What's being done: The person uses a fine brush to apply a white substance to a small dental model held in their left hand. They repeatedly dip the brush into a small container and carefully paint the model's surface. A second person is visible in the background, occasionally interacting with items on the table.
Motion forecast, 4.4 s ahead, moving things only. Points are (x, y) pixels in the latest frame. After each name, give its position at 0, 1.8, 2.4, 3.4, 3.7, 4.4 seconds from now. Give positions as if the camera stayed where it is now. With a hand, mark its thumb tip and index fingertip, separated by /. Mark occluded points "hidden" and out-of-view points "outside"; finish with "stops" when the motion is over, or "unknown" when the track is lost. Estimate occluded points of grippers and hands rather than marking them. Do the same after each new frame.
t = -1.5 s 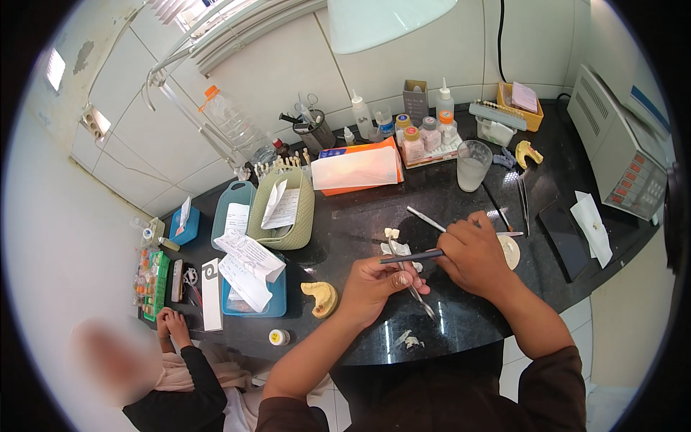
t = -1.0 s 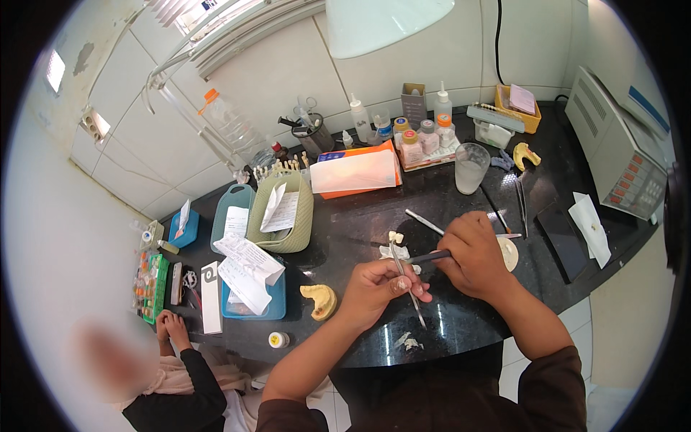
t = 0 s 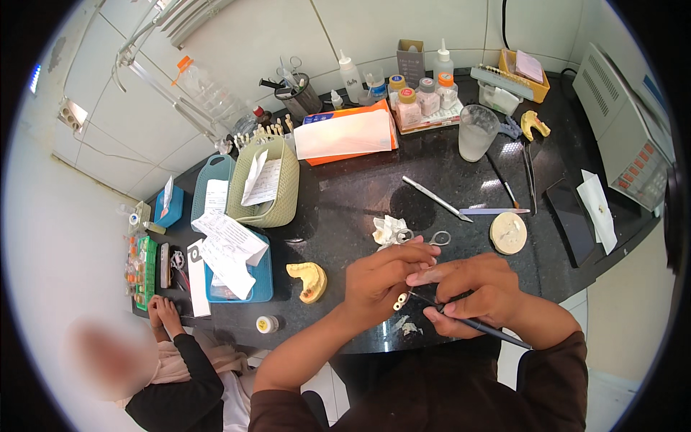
dark-handled fine brush: (475, 324) (473, 333) (473, 335) (462, 319) (500, 286) (439, 226)
metal locking forceps: (416, 251) (405, 258) (407, 260) (411, 257) (405, 257) (419, 276)
small white dental bridge: (401, 301) (404, 309) (405, 311) (407, 292) (381, 217) (407, 221)
left hand: (428, 282)/(426, 269) (419, 271)/(419, 264) (421, 274)/(420, 263) (420, 273)/(417, 264) (406, 259)/(412, 247) (416, 268)/(428, 259)
right hand: (427, 309)/(454, 307) (429, 315)/(453, 321) (427, 321)/(450, 324) (434, 318)/(447, 311) (444, 284)/(456, 262) (455, 211)/(449, 187)

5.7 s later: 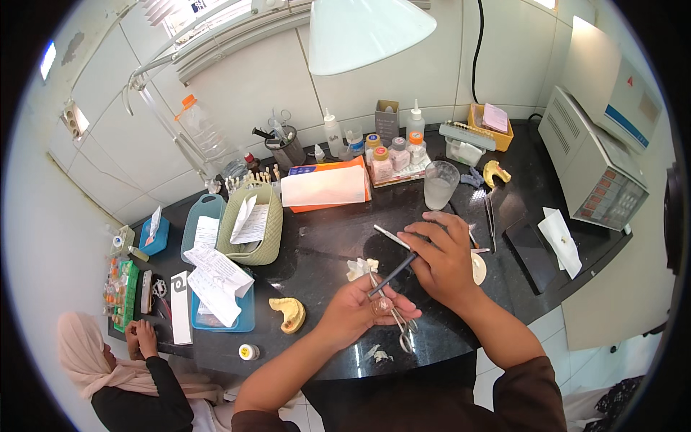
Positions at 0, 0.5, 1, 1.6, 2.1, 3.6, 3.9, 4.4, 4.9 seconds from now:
dark-handled fine brush: (397, 270) (396, 269) (394, 272) (406, 253) (383, 255) (394, 272) stops
silver metal carving tool: (393, 237) (393, 237) (393, 237) (393, 237) (393, 237) (391, 237) (376, 254) (369, 279) (378, 265)
metal locking forceps: (389, 306) (386, 304) (385, 302) (352, 273) (338, 271) (343, 259) (355, 270) (373, 285) (365, 279)
small white dental bridge: (371, 265) (375, 261) (374, 260) (333, 234) (334, 223) (335, 219) (351, 225) (372, 242) (358, 235)
left hand: (388, 302)/(393, 295) (386, 299)/(392, 290) (381, 297)/(391, 290) (344, 254)/(360, 259) (333, 257)/(346, 262) (342, 253)/(354, 255) (354, 263)/(367, 262) (367, 277)/(378, 278) (363, 274)/(373, 276)
right hand: (416, 256)/(407, 238) (419, 255)/(409, 237) (414, 257)/(408, 240) (398, 258)/(414, 258) (401, 263)/(412, 262) (412, 248)/(408, 237) (398, 261)/(395, 251) (394, 269)/(396, 267) (396, 261)/(398, 258)

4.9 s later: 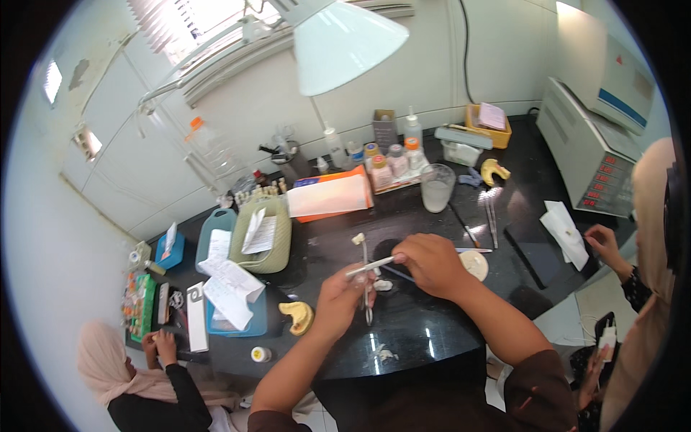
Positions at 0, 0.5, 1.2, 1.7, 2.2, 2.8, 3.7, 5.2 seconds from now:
silver metal carving tool: (375, 265) (361, 266) (364, 260) (372, 262) (368, 263) (367, 260) (361, 261) (358, 264)
small white dental bridge: (358, 239) (356, 239) (355, 234) (357, 238) (350, 237) stops

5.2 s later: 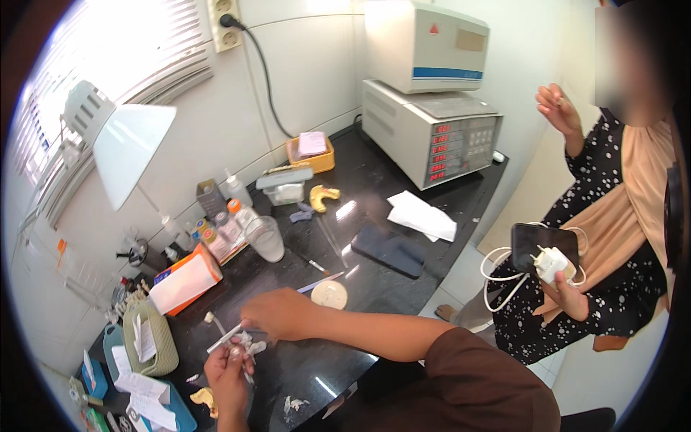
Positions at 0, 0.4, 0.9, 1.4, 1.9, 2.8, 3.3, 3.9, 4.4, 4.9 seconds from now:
silver metal carving tool: (228, 336) (236, 333) (251, 314) (251, 303) stops
metal locking forceps: (234, 351) (238, 345) (253, 330) (252, 323) stops
small white dental bridge: (208, 318) (216, 311) (231, 296) stops
left hand: (235, 349)/(239, 340) (244, 347)/(248, 337) (258, 335)/(258, 323) (255, 326)/(257, 320) stops
right hand: (251, 327)/(251, 318) (256, 320)/(258, 316) (262, 303)/(269, 302) stops

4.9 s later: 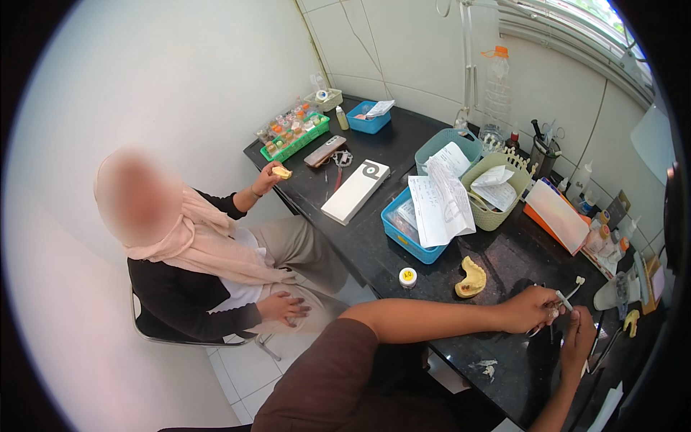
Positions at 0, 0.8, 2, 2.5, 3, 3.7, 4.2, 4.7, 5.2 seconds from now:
metal locking forceps: (555, 307) (557, 306) (552, 310) (553, 309) (543, 310) stops
small white dental bridge: (580, 280) (581, 279) (578, 284) (578, 281) (567, 279) stops
left hand: (554, 312)/(557, 313) (553, 313)/(559, 313) (553, 316)/(559, 315) (554, 315)/(559, 315) (541, 318)/(550, 316) (545, 317)/(548, 317) (543, 321)/(547, 320) (546, 320)/(548, 321) (545, 315)/(552, 317)
right hand: (575, 309)/(570, 315) (577, 310)/(572, 314) (574, 310)/(571, 314) (574, 311)/(572, 314) (564, 312)/(564, 312) stops

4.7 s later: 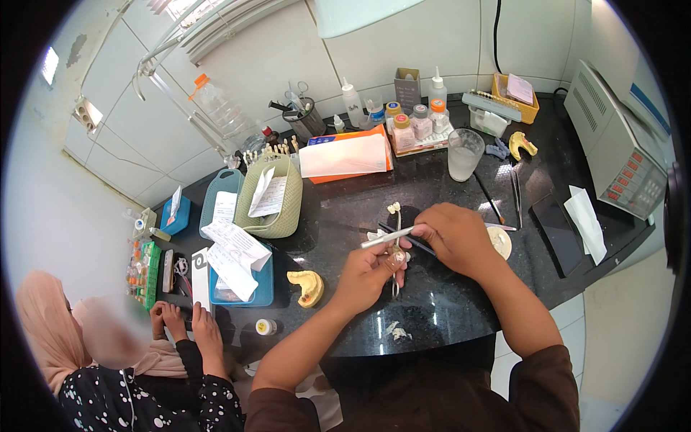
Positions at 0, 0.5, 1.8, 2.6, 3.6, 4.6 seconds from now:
dark-handled fine brush: (422, 246) (422, 246) (422, 246) (422, 246) (413, 253) (456, 207)
silver metal carving tool: (392, 235) (386, 234) (392, 228) (409, 228) (416, 216) (416, 216)
metal locking forceps: (396, 253) (392, 253) (393, 252) (383, 245) (372, 249) (373, 257)
small white dental bridge: (394, 207) (390, 204) (391, 206) (371, 199) (373, 199) (353, 248)
left hand: (401, 255)/(410, 249) (396, 252)/(408, 244) (399, 253)/(409, 246) (387, 244)/(393, 240) (374, 246)/(394, 238) (381, 258)/(384, 247)
right hand: (417, 232)/(424, 227) (416, 235)/(422, 230) (422, 232)/(425, 221) (425, 235)/(428, 227) (423, 258)/(429, 252) (453, 205)/(454, 207)

